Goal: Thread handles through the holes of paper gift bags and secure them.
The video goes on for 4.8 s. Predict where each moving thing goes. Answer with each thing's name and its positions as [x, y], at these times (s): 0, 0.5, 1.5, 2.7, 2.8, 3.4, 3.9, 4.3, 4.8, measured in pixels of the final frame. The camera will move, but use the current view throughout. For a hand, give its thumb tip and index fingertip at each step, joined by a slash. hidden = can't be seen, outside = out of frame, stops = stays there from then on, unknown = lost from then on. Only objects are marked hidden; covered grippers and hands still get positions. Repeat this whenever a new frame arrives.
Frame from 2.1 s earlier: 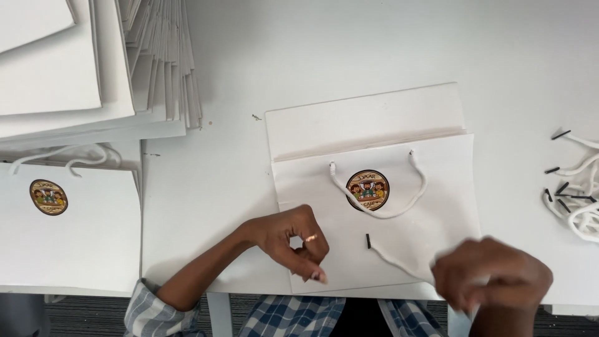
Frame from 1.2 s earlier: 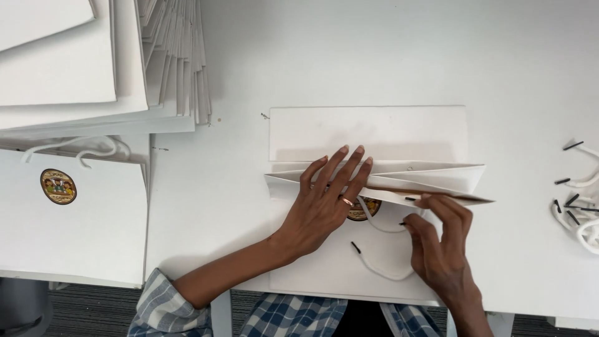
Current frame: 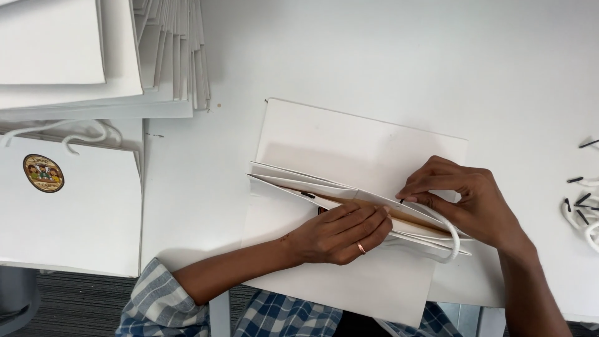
white paper gift bag with round logo: [344, 243] [344, 242] [343, 242] [342, 243] [342, 243] [343, 241] [353, 238] [366, 253] [365, 260]
white cord handle with black tips: [456, 245] [454, 243] [441, 244] [449, 224] [450, 218] hidden hidden hidden [417, 173]
left hand: [383, 231]/[386, 222] [381, 229]/[387, 220] [380, 220]/[386, 213] [381, 225]/[388, 213] [380, 226]/[388, 214] [377, 220]/[390, 208] [335, 206]/[323, 162] [319, 221]/[326, 200] [328, 233]/[328, 218]
right hand: [417, 201]/[406, 192] [416, 197]/[404, 190] [402, 206]/[400, 193] [439, 176]/[430, 196] [441, 174]/[432, 195] unknown

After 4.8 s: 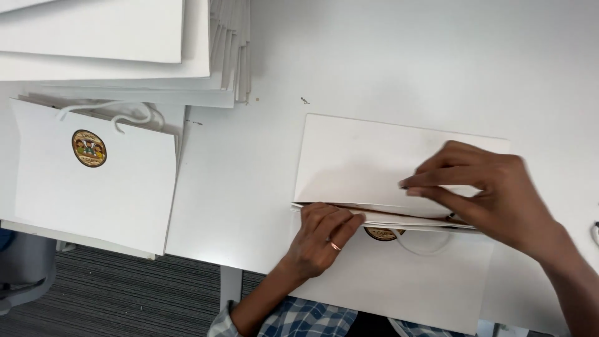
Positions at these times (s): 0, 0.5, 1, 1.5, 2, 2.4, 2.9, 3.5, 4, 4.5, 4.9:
white paper gift bag with round logo: [393, 260] [405, 263] [406, 265] [407, 266] [406, 269] [406, 269] [406, 268] [404, 269] [405, 268] [412, 262] [409, 255]
white cord handle with black tips: [459, 180] [455, 166] [450, 164] [451, 168] [451, 166] [449, 166] [448, 157] [439, 154] [443, 156] [546, 113] [416, 227]
left hand: [355, 230]/[358, 215] [359, 229]/[367, 218] [358, 225]/[366, 217] [361, 226]/[367, 219] [360, 226]/[365, 220] [358, 225]/[363, 222] [354, 226]/[364, 218] [353, 220]/[363, 215] [357, 224]/[366, 215] [344, 213]/[364, 190] [363, 209]/[361, 169]
right hand: [420, 193]/[411, 184] [376, 201]/[363, 194] [390, 216]/[357, 198] [383, 216]/[358, 204] [380, 225]/[359, 212] [380, 225]/[358, 212] [375, 213]/[363, 204] [380, 214]/[368, 197] [386, 182]/[386, 189] [515, 110]/[509, 136] [393, 242]/[403, 214]

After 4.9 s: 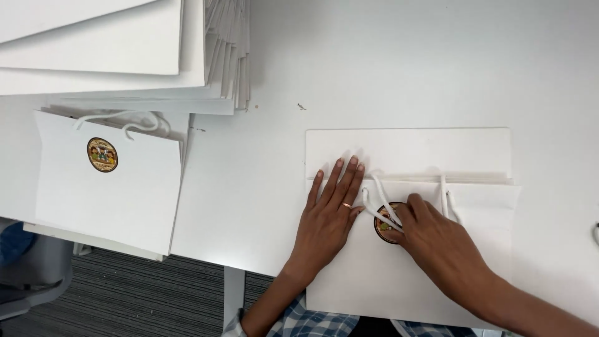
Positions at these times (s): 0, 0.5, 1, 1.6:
white paper gift bag with round logo: [410, 250] [411, 244] [413, 239] [429, 229]
white cord handle with black tips: [416, 223] [440, 98] [420, 59] [436, 90]
left hand: [363, 207]/[359, 167] [401, 264]/[406, 220] [394, 263]/[409, 220] [319, 235]/[314, 259]
right hand: [394, 238]/[404, 211] [442, 95]/[435, 112] [422, 69]/[414, 54] [573, 227]/[570, 243]

